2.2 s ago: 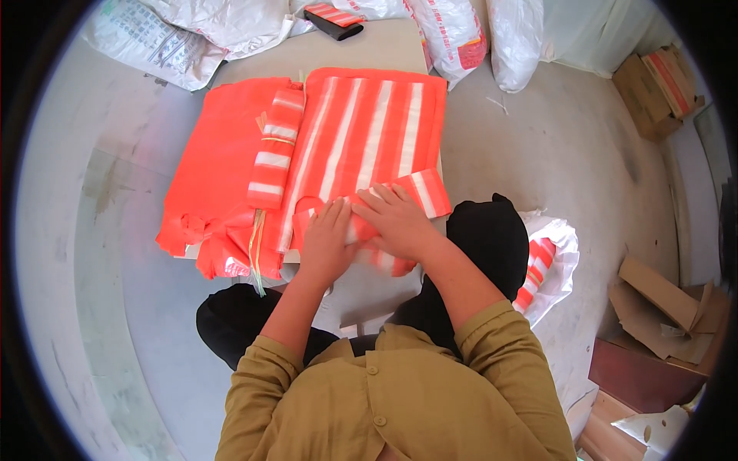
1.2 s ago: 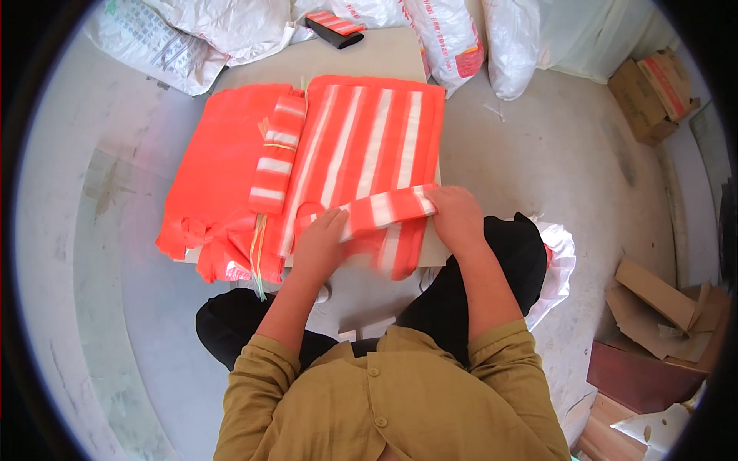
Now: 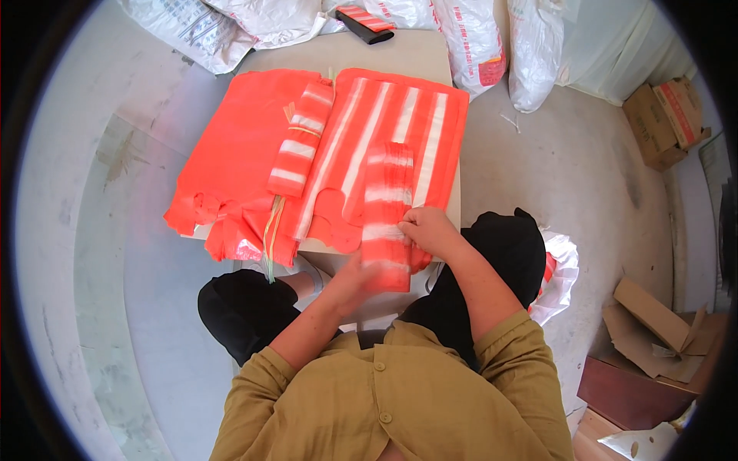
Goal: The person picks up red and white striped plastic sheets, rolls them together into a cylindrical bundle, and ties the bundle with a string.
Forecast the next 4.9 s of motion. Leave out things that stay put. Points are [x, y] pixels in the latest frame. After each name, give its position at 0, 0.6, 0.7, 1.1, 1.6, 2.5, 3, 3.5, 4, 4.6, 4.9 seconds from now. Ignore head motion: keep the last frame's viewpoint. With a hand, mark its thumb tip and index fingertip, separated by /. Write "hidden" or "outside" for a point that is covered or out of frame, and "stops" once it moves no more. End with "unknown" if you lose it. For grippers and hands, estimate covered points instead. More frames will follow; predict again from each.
rolled red and white striped plastic bundle: [387, 216] [386, 215] [384, 218] [387, 224] [391, 224] [400, 225] [401, 223] [387, 231] [390, 230] [412, 209] [411, 215]
yellow tying string: hidden hidden hidden hidden hidden hidden [300, 221] [320, 231] [328, 239] [344, 219] [363, 214]
left hand: [380, 263]/[383, 249] [390, 273]/[392, 250] [389, 277]/[393, 254] [389, 281]/[394, 264] [391, 280]/[399, 264] [313, 262]/[302, 251] [316, 258]/[316, 258] [384, 279]/[391, 271] [385, 273]/[390, 259] [329, 211]/[341, 212] [343, 200]/[352, 201]
right hand: [401, 226]/[404, 229] [379, 252]/[368, 228] [377, 251]/[367, 222] [384, 223]/[376, 195] [400, 199]/[411, 168] [403, 265]/[428, 219] [406, 256]/[401, 244] [392, 263]/[384, 252] [392, 265]/[386, 250] [416, 242]/[412, 229] [444, 226]/[442, 229]

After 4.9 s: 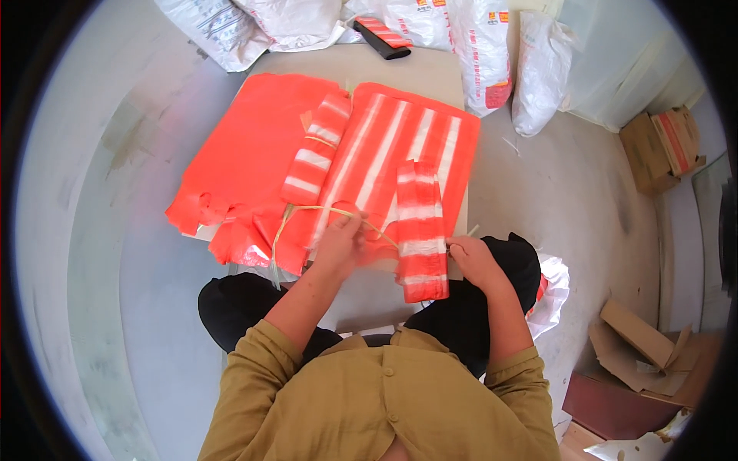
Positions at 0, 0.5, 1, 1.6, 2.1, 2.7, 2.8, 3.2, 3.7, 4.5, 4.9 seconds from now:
yellow tying string: [376, 228] [394, 220] [446, 222] [432, 205] [418, 206] [420, 211] [420, 211] [421, 213] [422, 221] [418, 220] [411, 217]
left hand: [357, 213]/[366, 215] [370, 205]/[378, 211] [425, 227]/[428, 223] [427, 218]/[430, 212] [417, 216]/[420, 207] [413, 212]/[417, 205] [415, 212]/[419, 205] [416, 215]/[419, 209] [405, 216]/[404, 212] [405, 219]/[395, 219] [406, 220]/[397, 220]
right hand: [452, 245]/[448, 247] [491, 217]/[489, 220] [482, 218]/[483, 226] [466, 204]/[465, 196] [431, 216]/[429, 205] [424, 222]/[422, 216] [425, 223]/[423, 214] [433, 221]/[427, 216] [453, 230]/[452, 233] [436, 229]/[434, 231] [422, 214]/[421, 220]

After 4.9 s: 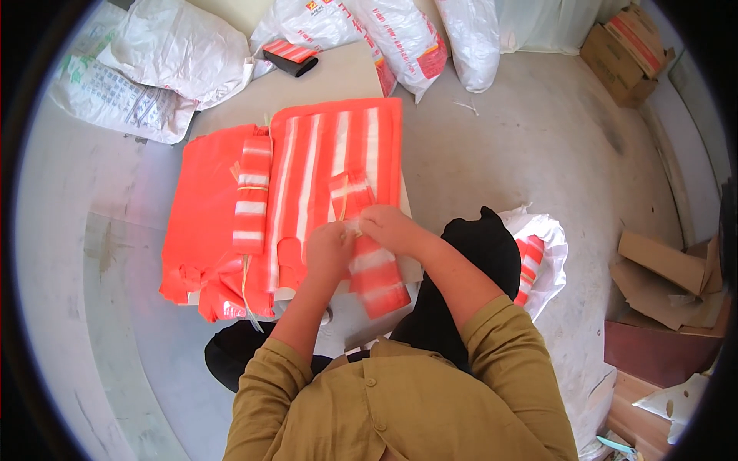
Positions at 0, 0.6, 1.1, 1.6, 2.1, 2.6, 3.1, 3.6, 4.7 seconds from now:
rolled red and white striped plastic bundle: [369, 245] [369, 245] [369, 245] [369, 245] [369, 245] [369, 245] [369, 245] [338, 263] [533, 259]
yellow tying string: [354, 229] [352, 225] [360, 218] [360, 223] [364, 227] [364, 227] [363, 233] [344, 246] [531, 254]
left hand: [351, 234]/[343, 237] [353, 227]/[344, 212] [357, 232]/[356, 219] [359, 227]/[360, 227] [357, 230]/[357, 232] [353, 225]/[353, 227] [335, 232]/[333, 230] [336, 250]/[350, 245] [428, 346]/[449, 321]
right hand: [361, 224]/[365, 229] [357, 233]/[358, 231] [363, 225]/[367, 222] [366, 227]/[362, 222] [370, 234]/[373, 232] [378, 232]/[375, 222] [382, 234]/[384, 224] [362, 222]/[359, 212] [536, 271]/[550, 223]

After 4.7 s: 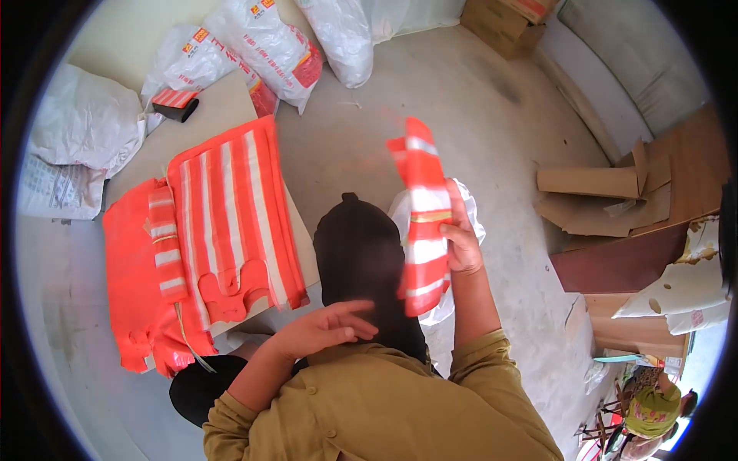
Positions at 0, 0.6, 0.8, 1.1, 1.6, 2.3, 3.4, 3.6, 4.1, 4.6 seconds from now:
rolled red and white striped plastic bundle: [426, 219] [435, 248] [438, 247] [439, 249] [435, 253] [441, 238] [436, 240] [436, 239] [440, 233] [440, 226]
yellow tying string: [429, 217] [434, 245] [436, 243] [438, 248] hidden hidden hidden hidden hidden hidden
left hand: [354, 334]/[370, 305] [352, 308]/[363, 307] [350, 307]/[363, 309] [350, 307]/[363, 310] [347, 317]/[361, 320] [348, 320]/[362, 326] [347, 319]/[362, 325] [347, 318]/[363, 322] [350, 317]/[365, 318] [337, 319]/[353, 312]
right hand: [438, 231]/[441, 181] [432, 257]/[441, 240] [434, 255]/[445, 237] [439, 260]/[451, 244] [425, 232]/[434, 213] [424, 257]/[437, 235] [422, 262]/[442, 241] [418, 265]/[437, 243] [419, 258]/[433, 240] [419, 251]/[428, 233]

